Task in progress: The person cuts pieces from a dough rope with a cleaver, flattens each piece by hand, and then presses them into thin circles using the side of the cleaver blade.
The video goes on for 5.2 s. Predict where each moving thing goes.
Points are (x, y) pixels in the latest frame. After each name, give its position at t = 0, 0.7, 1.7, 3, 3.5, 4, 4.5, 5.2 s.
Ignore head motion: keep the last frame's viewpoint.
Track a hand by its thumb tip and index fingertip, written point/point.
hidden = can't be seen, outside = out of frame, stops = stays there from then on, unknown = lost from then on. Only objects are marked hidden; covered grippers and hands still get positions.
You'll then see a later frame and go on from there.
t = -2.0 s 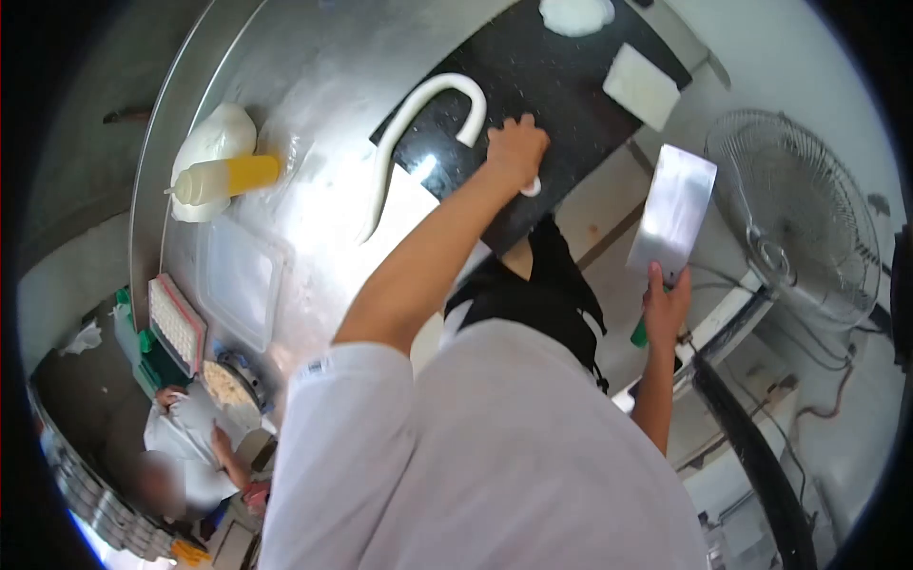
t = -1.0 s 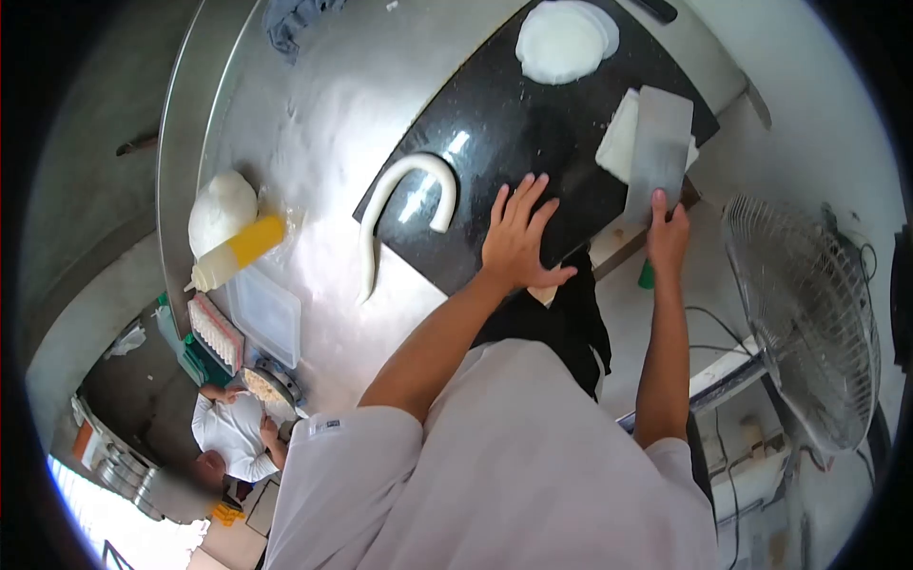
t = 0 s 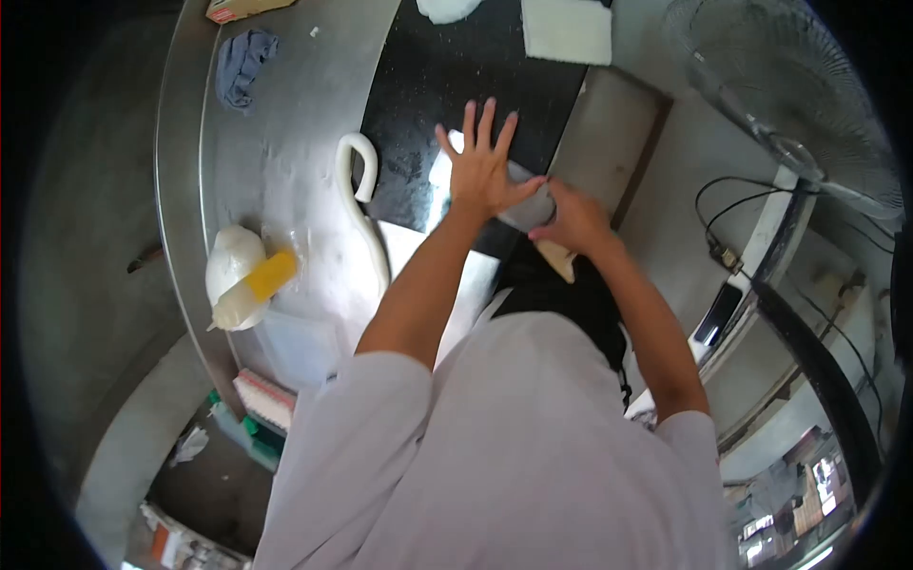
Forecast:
green-handled cleaver: (516, 197) (522, 137) (531, 146) hidden (523, 235) (569, 269) (578, 262) (611, 209)
left hand: (541, 177)/(516, 112) (552, 135)/(553, 60) (555, 135)/(540, 60) unknown
right hand: (532, 231)/(547, 193) (527, 189)/(551, 147) (555, 187)/(560, 138) unknown

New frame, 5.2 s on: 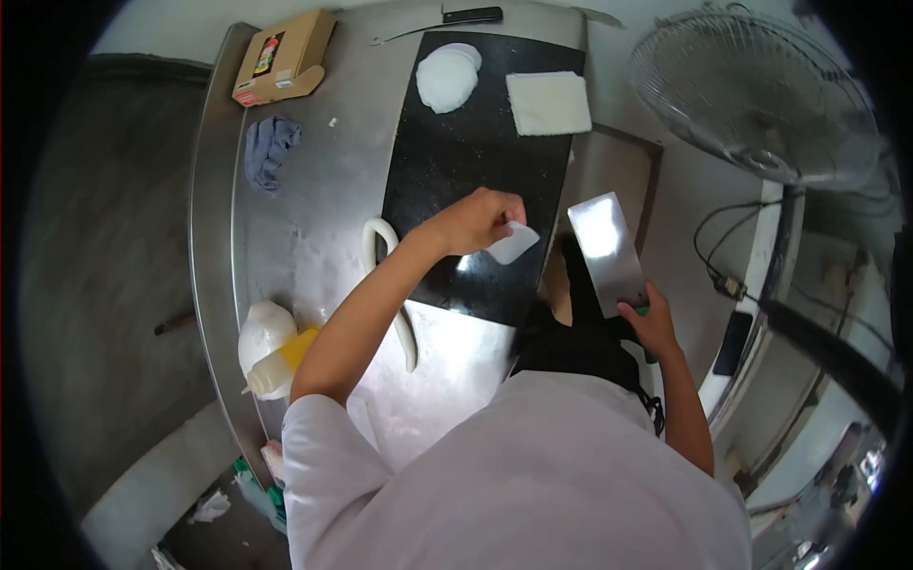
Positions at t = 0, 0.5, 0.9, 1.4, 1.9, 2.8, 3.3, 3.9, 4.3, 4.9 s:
green-handled cleaver: (611, 264) (595, 197) (571, 163) (512, 181) (487, 238) (546, 267) (627, 250) (598, 180) (578, 184) (574, 203)
long dough rope: (371, 259) (371, 259) (359, 240) (385, 255) (386, 278) (392, 283) (392, 277) (395, 284) (379, 280) (381, 281)
small dough piece: (512, 242) (444, 83) stops
small dough piece: hidden hidden hidden hidden (443, 265) (433, 413) hidden hidden hidden (408, 360)
left hand: (509, 228)/(517, 219) (413, 112)/(389, 104) (397, 238)/(372, 238) (463, 259)/(441, 252) (450, 267)/(442, 262) (431, 406)/(424, 403) (459, 249)/(437, 253) (394, 253)/(389, 264) (405, 296)/(397, 300) (412, 342)/(405, 343)
right hand: (620, 302)/(629, 281) (628, 233)/(627, 209) (607, 191)/(600, 170) (556, 185)/(556, 168) (527, 233)/(522, 216) (576, 310)/(584, 280) (635, 295)/(645, 277) (626, 226)/(627, 206) (611, 225)/(609, 202) (605, 241)/(604, 218)

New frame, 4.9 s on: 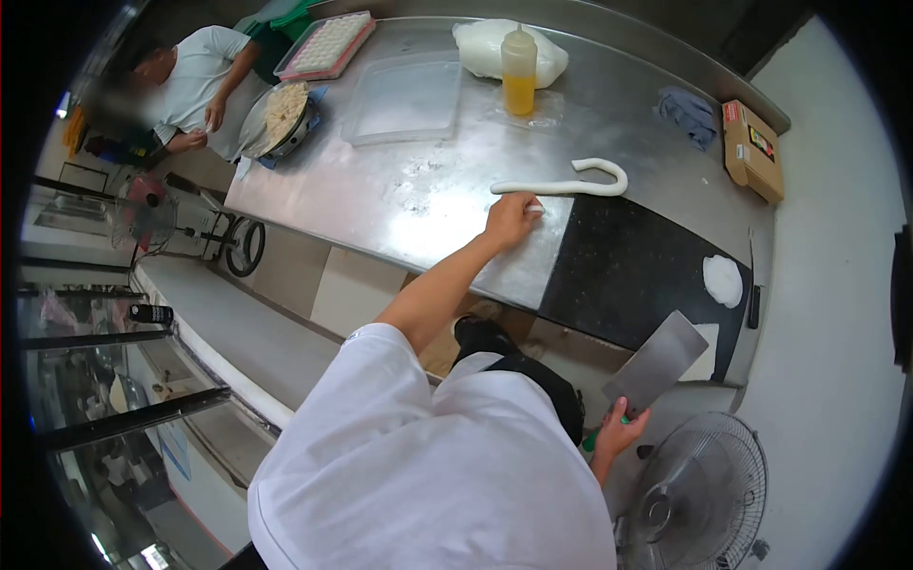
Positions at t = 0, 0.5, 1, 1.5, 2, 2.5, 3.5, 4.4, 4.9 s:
green-handled cleaver: (652, 369) (646, 395) (620, 415) (628, 429) (705, 394) (686, 370) (547, 436) (610, 325) (619, 326)
small dough piece: (534, 208) (547, 168) (621, 295) (599, 309) hidden hidden (599, 310) stops
left hand: (540, 212)/(538, 205) (551, 171)/(556, 152) (623, 291)/(626, 285) (618, 314)/(639, 296) (619, 359)/(660, 333) (629, 351)/(655, 319) (674, 326)/(692, 298) (622, 339)/(665, 329) (630, 343)/(677, 344)
right hand: (623, 392)/(636, 391) (611, 415)/(622, 416) (582, 424)/(586, 430) (596, 429)/(598, 434) (686, 400)/(680, 399) (683, 377)/(669, 390) (522, 429)/(512, 435) (584, 338)/(608, 352) (593, 324)/(614, 347)

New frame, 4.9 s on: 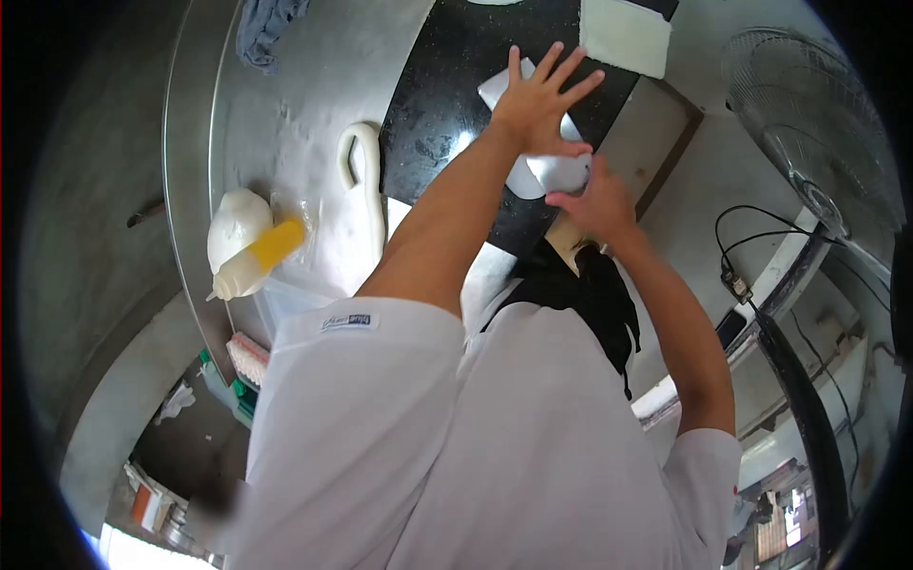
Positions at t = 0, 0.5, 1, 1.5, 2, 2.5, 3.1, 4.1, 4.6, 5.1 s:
green-handled cleaver: (558, 160) (556, 150) (562, 161) (557, 171) (566, 163) (578, 146) (570, 120) (565, 209) (610, 267) (595, 192)
small dough piece: (526, 178) (526, 178) (526, 178) (526, 178) (526, 178) (526, 178) (526, 178) (530, 176) (527, 154) (545, 15)
left hand: (585, 146)/(602, 76) (583, 146)/(612, 80) (595, 152)/(608, 80) (593, 156)/(595, 72) (595, 153)/(594, 75) (610, 138)/(616, 64) (590, 134)/(625, 70) (537, 154)/(569, 152) (515, 160)/(517, 144) (536, 18)/outside
right hand: (547, 199)/(586, 164) (551, 195)/(588, 160) (569, 208)/(597, 165) (574, 203)/(600, 157) (586, 206)/(603, 157) (602, 185)/(617, 139) (572, 177)/(606, 132) (571, 237)/(591, 209) (608, 311)/(626, 286) (621, 242)/(633, 219)

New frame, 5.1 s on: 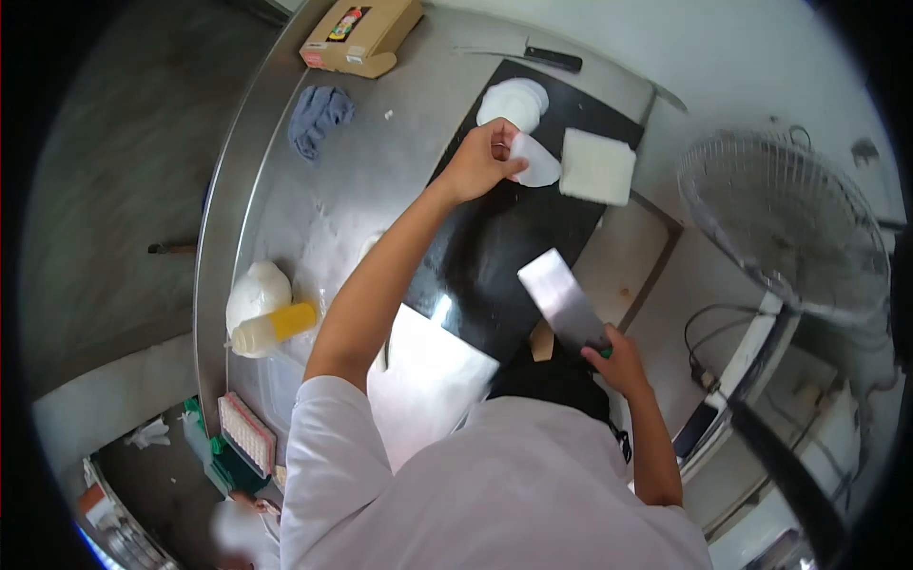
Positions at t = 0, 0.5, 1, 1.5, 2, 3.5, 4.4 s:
green-handled cleaver: (566, 306) (572, 251) (518, 215) (529, 238) (541, 297) (551, 227) (499, 270)
long dough rope: (374, 242) (374, 242) (362, 302) (400, 297) (402, 315) (291, 265) (379, 268)
small dough piece: (532, 160) (507, 114) stops
left hand: (524, 165)/(520, 144) (429, 172)/(407, 165) (389, 284)/(375, 282) (434, 301)/(410, 290) (418, 339)/(402, 336) (231, 238)/(245, 234) (454, 325)/(443, 317)
right hand: (587, 347)/(598, 327) (608, 278)/(616, 261) (552, 237)/(551, 210) (563, 276)/(574, 248) (563, 336)/(574, 309) (580, 255)/(587, 231) (535, 279)/(539, 259)

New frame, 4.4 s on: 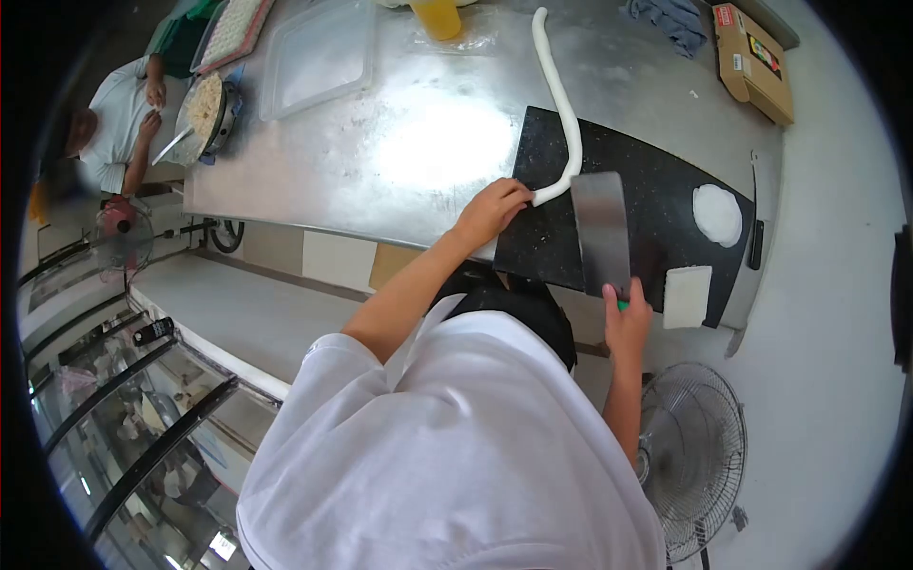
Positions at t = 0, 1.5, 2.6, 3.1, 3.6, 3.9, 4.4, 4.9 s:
green-handled cleaver: (603, 242) (648, 289) (537, 273) (525, 271) (548, 284) (551, 308) (554, 345) (553, 362)
small dough piece: hidden (573, 184) (419, 184) (410, 198) (422, 212) (443, 194) (502, 240) (548, 229)
left hand: (523, 205)/(532, 193) (566, 181)/(573, 175) (418, 184)/(418, 169) (411, 196)/(414, 191) (421, 210)/(428, 202) (444, 194)/(449, 184) (500, 241)/(510, 235) (549, 229)/(554, 224)
right hand: (610, 283)/(625, 279) (627, 316)/(634, 313) (511, 308)/(519, 312) (502, 304)/(512, 306) (518, 314)/(532, 313) (517, 329)/(529, 329) (521, 351)/(533, 353) (519, 366)/(530, 371)

